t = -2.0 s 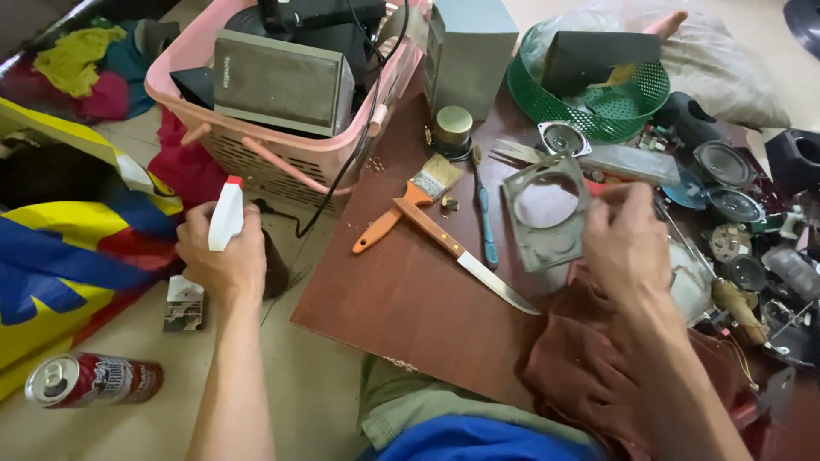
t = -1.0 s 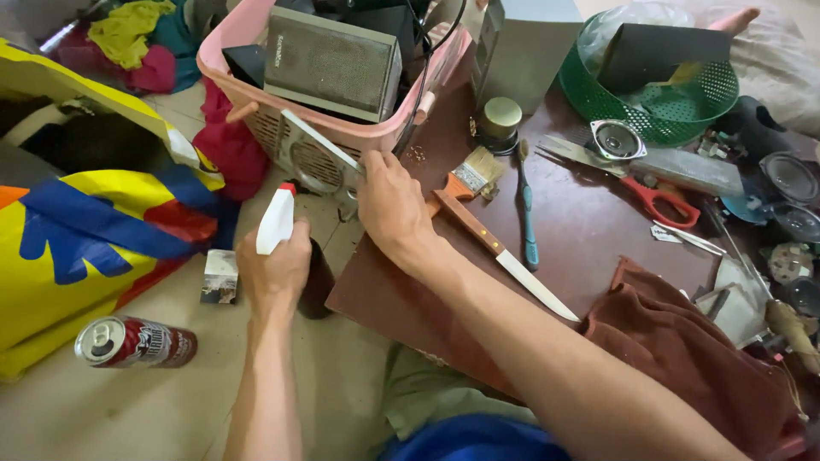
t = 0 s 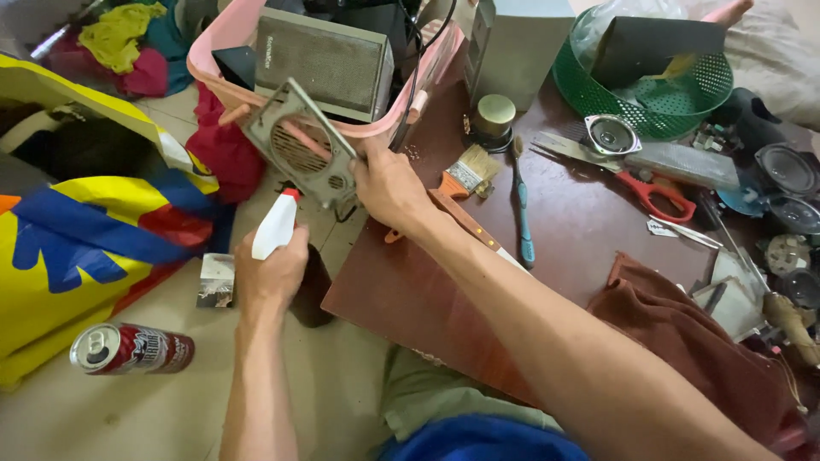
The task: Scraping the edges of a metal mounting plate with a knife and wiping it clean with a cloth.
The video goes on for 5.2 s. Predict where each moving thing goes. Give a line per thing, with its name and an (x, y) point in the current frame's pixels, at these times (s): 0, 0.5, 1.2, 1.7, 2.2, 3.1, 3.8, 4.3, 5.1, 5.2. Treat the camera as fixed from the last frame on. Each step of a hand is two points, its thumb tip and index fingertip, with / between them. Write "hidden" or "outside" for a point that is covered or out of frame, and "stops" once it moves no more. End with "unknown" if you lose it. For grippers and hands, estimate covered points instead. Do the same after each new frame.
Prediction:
gray mounting plate with round holes: (304, 149) (300, 145) (301, 149) (303, 148) (300, 139) (625, 225) (621, 252) stops
brown spray bottle with white trigger head: (296, 269) (307, 277) (307, 255) (295, 251) (282, 255) (294, 261) stops
brown cloth: (692, 356) (692, 356) (692, 356) (692, 356) (692, 356) (692, 356) (715, 410) (699, 413) (662, 421) (662, 421)
left hand: (301, 226)/(295, 234) (316, 239)/(314, 239) (304, 214)/(304, 220) (280, 215)/(279, 211) (267, 222)/(257, 213) (177, 223)/(169, 229) (525, 297)/(547, 285) (562, 287)/(557, 285) (659, 317)/(680, 286) (684, 332)/(674, 335)
right hand: (354, 164)/(358, 162) (351, 170)/(354, 164) (353, 173)/(350, 163) (353, 174)/(350, 163) (349, 170)/(348, 161) (658, 267)/(629, 259) (659, 303)/(657, 291) (652, 326)/(653, 351) (683, 273)/(678, 277) (701, 281)/(695, 274)

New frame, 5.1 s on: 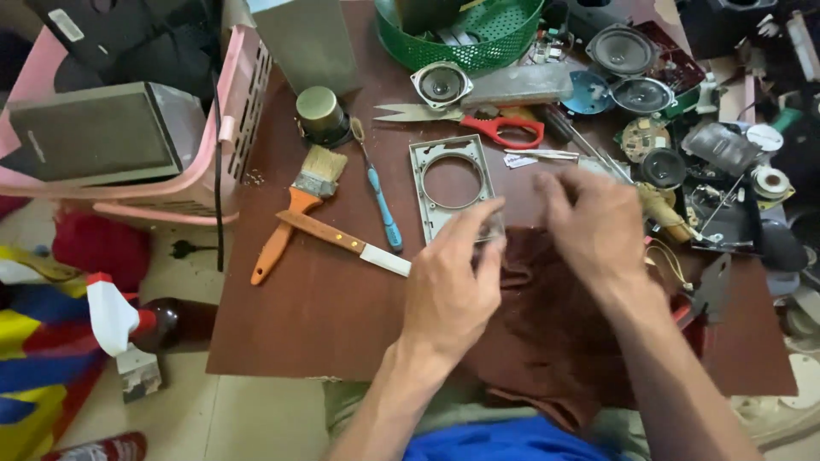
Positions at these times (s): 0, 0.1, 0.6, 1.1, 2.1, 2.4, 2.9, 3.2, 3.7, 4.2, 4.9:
metal tweezers: (558, 217) (558, 217) (558, 217) (545, 228) (459, 246) (418, 226) (396, 207) (410, 149) (421, 73) (422, 68) (419, 76)
black sandpaper sheet: (429, 13) (429, 13) (429, 13) (429, 13) (429, 13) (429, 13) (429, 13) (429, 13) (429, 13) outside outside
round green plastic basket: (459, 28) (459, 28) (459, 28) (459, 28) (459, 28) (459, 28) (459, 28) (459, 28) (464, 7) (468, 7) (441, 21)
short black stick: (587, 192) (587, 192) (587, 192) (591, 196) hidden hidden hidden (443, 142) (530, 187) stops
left hand: (501, 243)/(508, 204) (522, 249)/(519, 255) (539, 290)/(532, 267) (531, 297)/(526, 300) (471, 227)/(474, 223) (389, 199)/(399, 200) (402, 182)/(416, 187) (420, 158)/(434, 167) (438, 100)/(452, 116) (437, 95)/(449, 111) (438, 103)/(442, 123)
right hand: (541, 181)/(544, 186) (565, 181)/(561, 176) (535, 245)/(545, 263) (557, 231)/(556, 226) (476, 238)/(481, 218) (469, 241)/(464, 239) (470, 163)/(468, 173) (467, 134)/(465, 133) (491, 66)/(481, 58) (439, 64)/(459, 67) (494, 73)/(489, 62)

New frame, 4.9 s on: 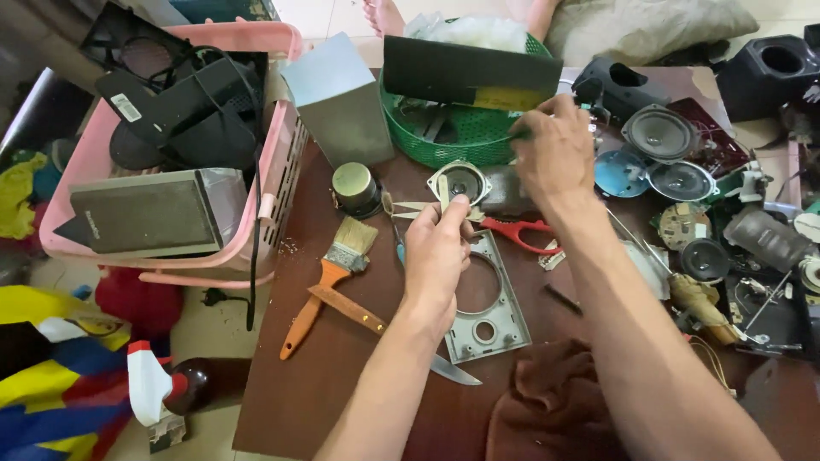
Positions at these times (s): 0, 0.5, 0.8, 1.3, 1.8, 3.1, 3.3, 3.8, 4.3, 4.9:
metal tweezers: (445, 199) (444, 200) (446, 194) (468, 199) (480, 229) (432, 141) (434, 134) (461, 247) (437, 274) (425, 302)
clear plastic bag of cotton wool: (471, 32) (471, 32) (500, 59) (500, 115) (526, 183) (457, 124) (461, 115) (478, 158) stops
small white cotton tuft: hidden hidden hidden hidden hidden (548, 255) (538, 251) (509, 255) (555, 252) (490, 317)
black sandpaper sheet: (471, 74) (464, 96) (412, 142) stops
left hand: (464, 199)/(468, 218) (464, 198)/(468, 219) (461, 200)/(471, 213) (501, 188)/(499, 213) (543, 220)/(521, 235) (471, 125)/(458, 154) (464, 114)/(466, 141) (527, 267)/(507, 246) (481, 288)/(478, 292) (478, 312)/(467, 311)
right hand: (522, 145)/(517, 134) (554, 106)/(547, 120) (535, 89)/(545, 78) (543, 135)/(545, 146) (520, 249)/(527, 244) (562, 271)/(568, 276) (551, 270)/(541, 239) (524, 271)/(524, 261) (592, 255)/(596, 255) (478, 332)/(470, 296)

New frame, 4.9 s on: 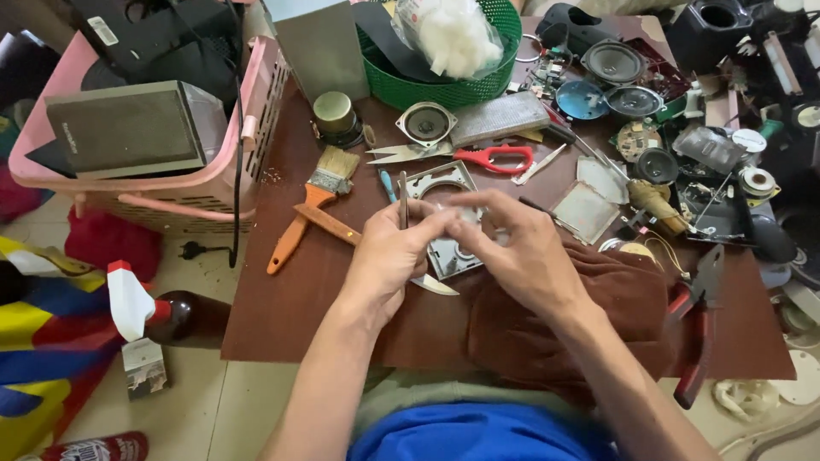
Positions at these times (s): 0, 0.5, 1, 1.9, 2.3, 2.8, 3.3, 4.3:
metal tweezers: (404, 207) (356, 232) (380, 218) (412, 223) (410, 224) (416, 228) (406, 228) (406, 222)
small white cotton tuft: (464, 218) (474, 222) (478, 228) (475, 223) (477, 224) (477, 228) (465, 228) (465, 228)
left hand: (453, 213)/(442, 217) (357, 192)/(399, 202) (388, 196)/(400, 214) (436, 218)/(435, 215) (429, 220)/(429, 215) (444, 229)/(442, 219) (428, 219)/(432, 213) (439, 225)/(435, 206)
right hand: (453, 231)/(446, 200) (471, 230)/(474, 212) (475, 226)/(469, 231) (473, 229)/(476, 216) (476, 232)/(473, 215) (467, 235)/(478, 217) (471, 235)/(466, 220) (468, 233)/(462, 222)

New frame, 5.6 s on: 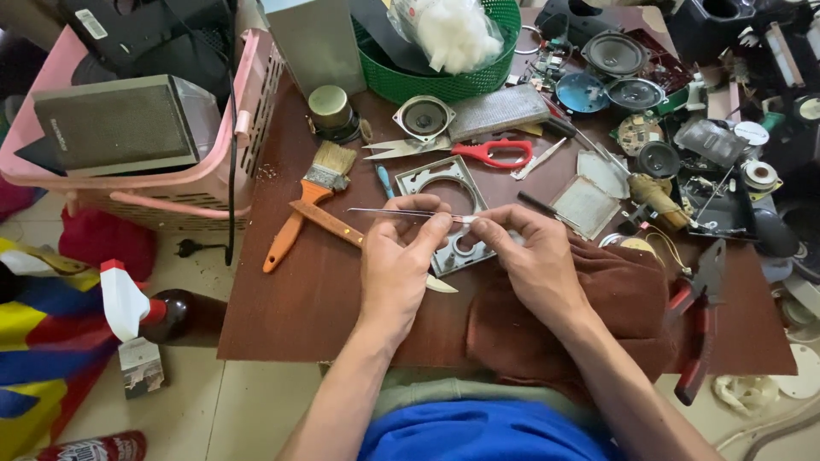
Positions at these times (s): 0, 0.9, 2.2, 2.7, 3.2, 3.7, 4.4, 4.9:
gray mounting plate with round holes: (448, 213) (448, 213) (448, 213) (448, 213) (448, 213) (447, 215) (459, 218) (464, 219)
metal tweezers: (407, 213) (403, 219) (413, 229) (416, 226) (405, 225) (375, 199) (365, 189) (388, 211)
small white cotton tuft: (466, 220) (467, 226) (468, 229) (468, 231) (458, 235) (436, 219) (407, 199) hidden
left hand: (450, 218)/(438, 202) (422, 206)/(427, 210) (446, 220)/(448, 212) (452, 226)/(455, 213) (441, 223)/(436, 212) (401, 191)/(401, 188) (392, 191)/(392, 185) (410, 215)/(410, 212)
right hand: (472, 226)/(467, 223) (476, 226)/(467, 215) (464, 239)/(473, 224) (464, 242)/(479, 227) (458, 242)/(462, 232) (427, 268)/(486, 199) (459, 275)/(491, 193) (448, 255)/(487, 194)

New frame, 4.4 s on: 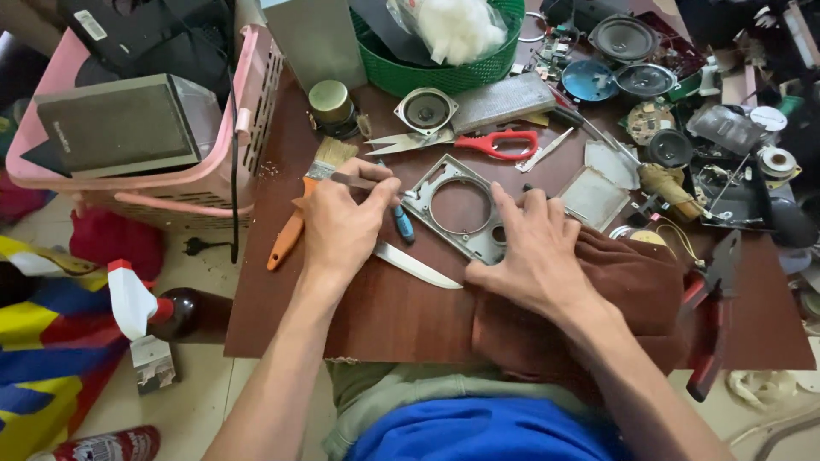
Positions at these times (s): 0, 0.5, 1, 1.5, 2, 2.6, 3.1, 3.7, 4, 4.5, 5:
metal tweezers: (368, 186) (391, 207) (370, 204) (364, 205) (385, 201) (367, 205) (384, 212) (382, 214) (391, 220) (400, 218) (383, 210)
left hand: (395, 186)/(395, 181) (414, 210)/(414, 208) (396, 206)/(393, 203) (396, 209)/(400, 201) (408, 211)/(414, 205) (402, 215)/(399, 207) (409, 219)/(409, 213) (404, 221)/(407, 215) (415, 226)/(418, 222) (424, 227)/(428, 220) (418, 224)/(420, 217)
right hand: (465, 271)/(497, 187) (453, 251)/(492, 188) (456, 255)/(487, 192) (457, 253)/(487, 192) (457, 256)/(484, 194) (458, 257)/(481, 195) (457, 257)/(480, 192) stops

